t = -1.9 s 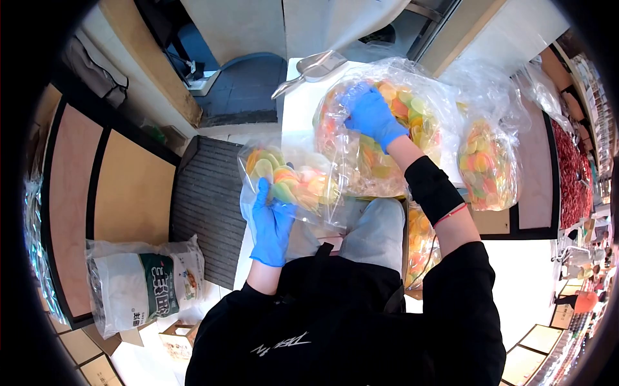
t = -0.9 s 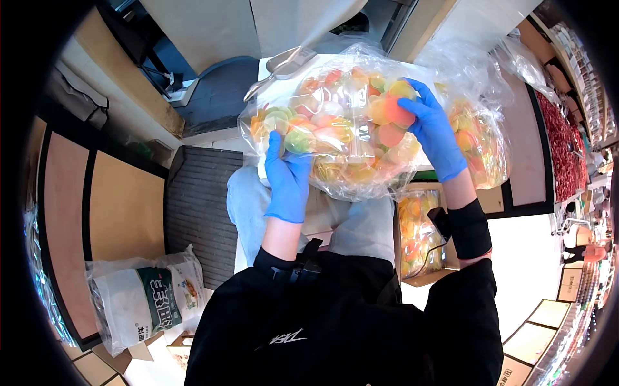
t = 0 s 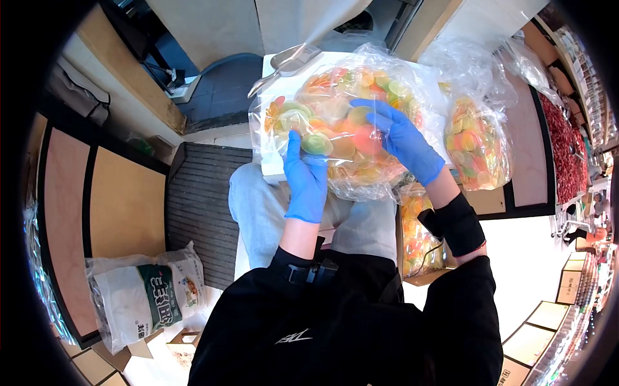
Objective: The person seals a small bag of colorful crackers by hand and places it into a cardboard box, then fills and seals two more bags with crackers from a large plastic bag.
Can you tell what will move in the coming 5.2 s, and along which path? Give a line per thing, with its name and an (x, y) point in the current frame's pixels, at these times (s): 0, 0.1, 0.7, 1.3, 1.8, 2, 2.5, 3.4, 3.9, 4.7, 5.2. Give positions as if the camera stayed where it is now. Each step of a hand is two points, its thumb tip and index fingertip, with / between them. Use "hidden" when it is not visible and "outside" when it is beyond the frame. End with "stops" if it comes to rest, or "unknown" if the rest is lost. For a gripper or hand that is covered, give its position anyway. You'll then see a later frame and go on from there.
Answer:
small clear zip bag of colorful crackers: (324, 130) (324, 130) (332, 126) (311, 122) (321, 123) (317, 124) (314, 127) (313, 130) (326, 139) stops
handful of yellow and green crackers: hidden hidden hidden hidden (406, 129) (406, 124) (398, 124) (363, 121) hidden hidden hidden
left hand: (291, 134)/(297, 121) (290, 133)/(297, 121) (298, 135)/(306, 123) (271, 137)/(282, 123) (281, 140)/(292, 127) (278, 141)/(288, 128) (275, 143)/(286, 128) (283, 145)/(291, 128) (306, 141)/(314, 132) (306, 148)/(311, 137) (307, 149)/(312, 137)
right hand: (370, 117)/(357, 107) (369, 118)/(357, 105) (388, 113)/(384, 96) (410, 158)/(395, 133) (406, 142)/(399, 110) (408, 138)/(398, 113) (403, 134)/(397, 117) (368, 125)/(364, 102) (367, 135)/(363, 110) (377, 149)/(370, 119) (383, 151)/(373, 119)

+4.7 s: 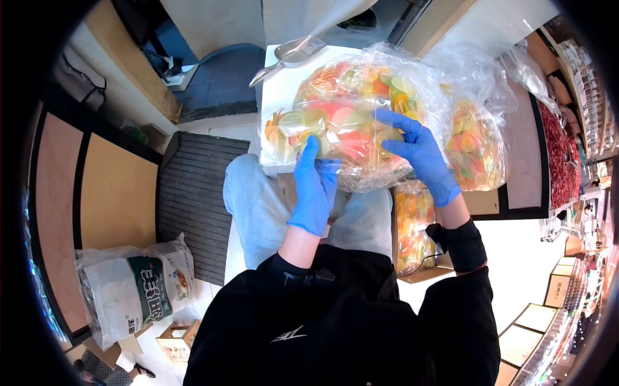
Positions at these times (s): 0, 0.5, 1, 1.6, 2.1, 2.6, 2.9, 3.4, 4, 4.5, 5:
small clear zip bag of colorful crackers: (334, 132) (335, 132) (331, 130) (338, 132) (348, 122) (346, 158) (350, 168) (353, 154) (349, 131) (285, 142) (298, 148)
handful of yellow crackers: hidden hidden hidden hidden hidden hidden hidden hidden hidden (406, 114) (408, 135)
left hand: (312, 140)/(316, 129) (312, 141)/(317, 129) (313, 142)/(319, 130) (320, 144)/(326, 133) (369, 176)/(391, 173) (319, 137)/(323, 128) (318, 137)/(330, 136) (314, 160)/(321, 140) (274, 166)/(286, 138) (218, 176)/(240, 156) (227, 173)/(249, 153)
right hand: (385, 144)/(378, 114) (390, 147)/(382, 114) (381, 122)/(380, 86) (411, 116)/(414, 98) (408, 122)/(406, 119) (393, 134)/(388, 124) (387, 137)/(387, 124) (405, 142)/(393, 134) (416, 166)/(402, 150) (402, 126)/(404, 99) (413, 144)/(408, 134)

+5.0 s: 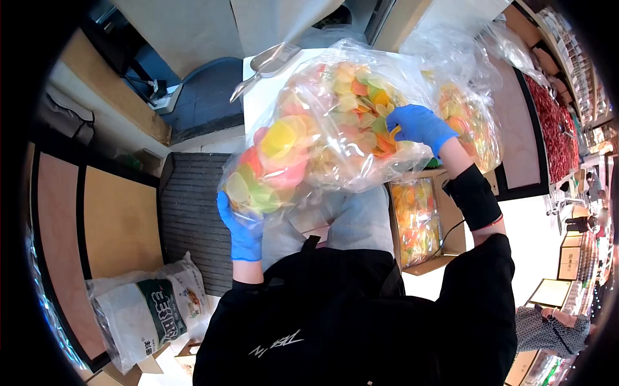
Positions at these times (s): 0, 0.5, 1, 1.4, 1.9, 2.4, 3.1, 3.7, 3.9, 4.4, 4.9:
small clear zip bag of colorful crackers: (281, 158) (307, 158) (306, 156) (315, 168) (322, 183) (294, 228) (248, 242) (262, 248) (261, 242) (271, 243) (272, 238)
handful of yellow crackers: (392, 128) (388, 112) (360, 115) (349, 170) hidden hidden hidden hidden hidden hidden hidden
left hand: (216, 192)/(235, 169) (248, 186)/(250, 168) (248, 187)/(248, 167) (252, 186)/(251, 166) (259, 200)/(271, 190) (270, 232)/(274, 221) (222, 243)/(221, 232) (254, 242)/(253, 234) (243, 244)/(243, 236) (249, 259)/(249, 245) (258, 255)/(255, 246)
right hand: (398, 137)/(392, 127) (391, 102)/(391, 94) (363, 112)/(362, 102) (379, 149)/(371, 150) (372, 163)/(368, 157) (332, 222)/(328, 213) (272, 224)/(268, 219) (272, 237)/(271, 232) (291, 234)/(290, 230) (308, 242)/(306, 238) (299, 233)/(295, 226)

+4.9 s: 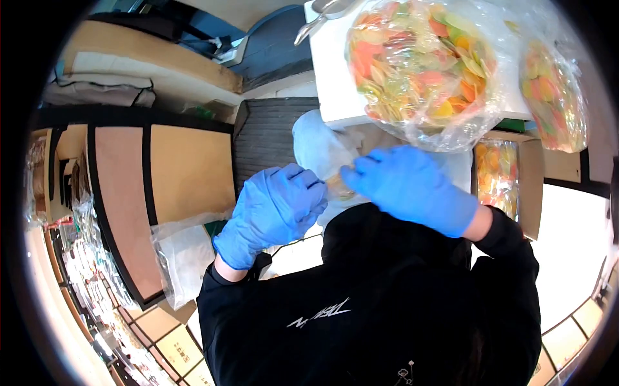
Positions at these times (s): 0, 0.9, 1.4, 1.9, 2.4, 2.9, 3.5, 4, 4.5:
small clear zip bag of colorful crackers: (336, 187) (493, 248) (530, 262) (521, 233) (513, 215) (506, 204) (501, 168) (508, 166) (498, 163)
left hand: (317, 204)/(314, 195) (457, 239)/(471, 228) (523, 253)/(538, 248) (532, 229)/(540, 224) (524, 205)/(536, 198) (492, 186)/(500, 173) (477, 197)/(489, 177) (474, 191)/(483, 171) (473, 192)/(482, 174)
right hand: (367, 184)/(363, 175) (513, 277)/(523, 263) (510, 270)/(523, 243) (504, 241)/(514, 220) (504, 231)/(509, 212) (510, 221)/(508, 213) (506, 169)/(505, 171) (506, 182)/(513, 194) (518, 192)/(520, 190)

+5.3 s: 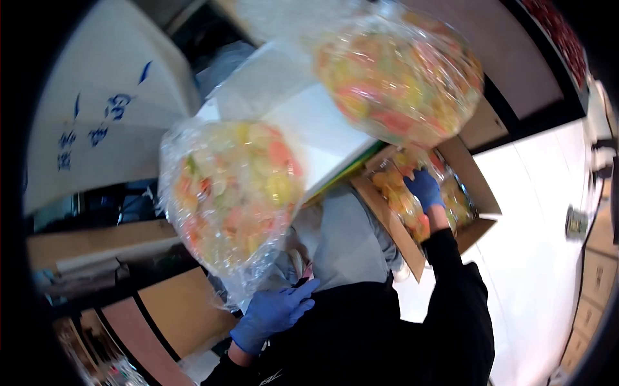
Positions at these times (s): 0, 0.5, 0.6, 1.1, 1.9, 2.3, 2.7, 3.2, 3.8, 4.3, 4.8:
empty clear zip bag: hidden (267, 81) (263, 77) (231, 89) (187, 299) (213, 303) (228, 300) (219, 309) (215, 301) (195, 299) (184, 299)
left hand: (311, 304)/(316, 282) (274, 340)/(272, 318) (264, 343)/(259, 324) (260, 343)/(253, 327) (214, 318)/(208, 315) (242, 317)/(236, 316) (255, 320)/(250, 321) (238, 309)/(235, 311) (248, 322)/(243, 320) (253, 338)/(246, 334) (264, 346)/(258, 346)
right hand: (403, 179)/(413, 172) (282, 98)/(270, 81) (284, 101)/(276, 84) (242, 30)/(250, 22) (203, 311)/(193, 278) (234, 320)/(224, 301) (255, 316)/(243, 302) (240, 314)/(228, 315) (253, 307)/(241, 301) (231, 313)/(213, 292) (199, 314)/(189, 292)

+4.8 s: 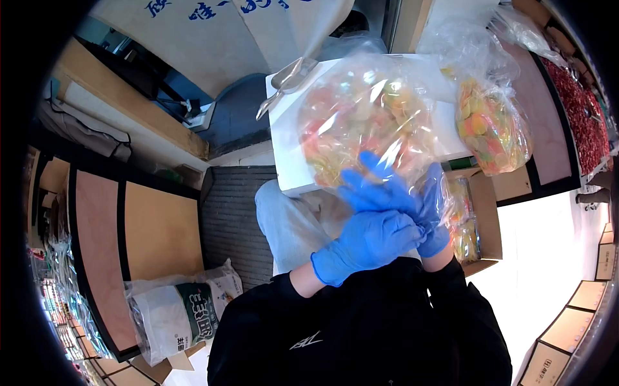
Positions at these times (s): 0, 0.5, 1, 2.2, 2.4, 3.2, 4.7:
empty clear zip bag: (382, 150) (398, 169) (378, 200) (313, 223) (304, 224) (311, 262) (288, 271)
left hand: (413, 241)/(418, 233) (404, 247)/(408, 236) (339, 187)/(338, 158) (369, 275)/(401, 255) (362, 275)/(396, 234) (314, 273)/(300, 217) (292, 277)/(267, 228)
right hand: (430, 159)/(363, 154) (417, 152)/(370, 135) (352, 218)/(343, 193) (332, 278)/(318, 250) (342, 283)/(324, 262) (294, 141)/(287, 126) (327, 97)/(314, 92)

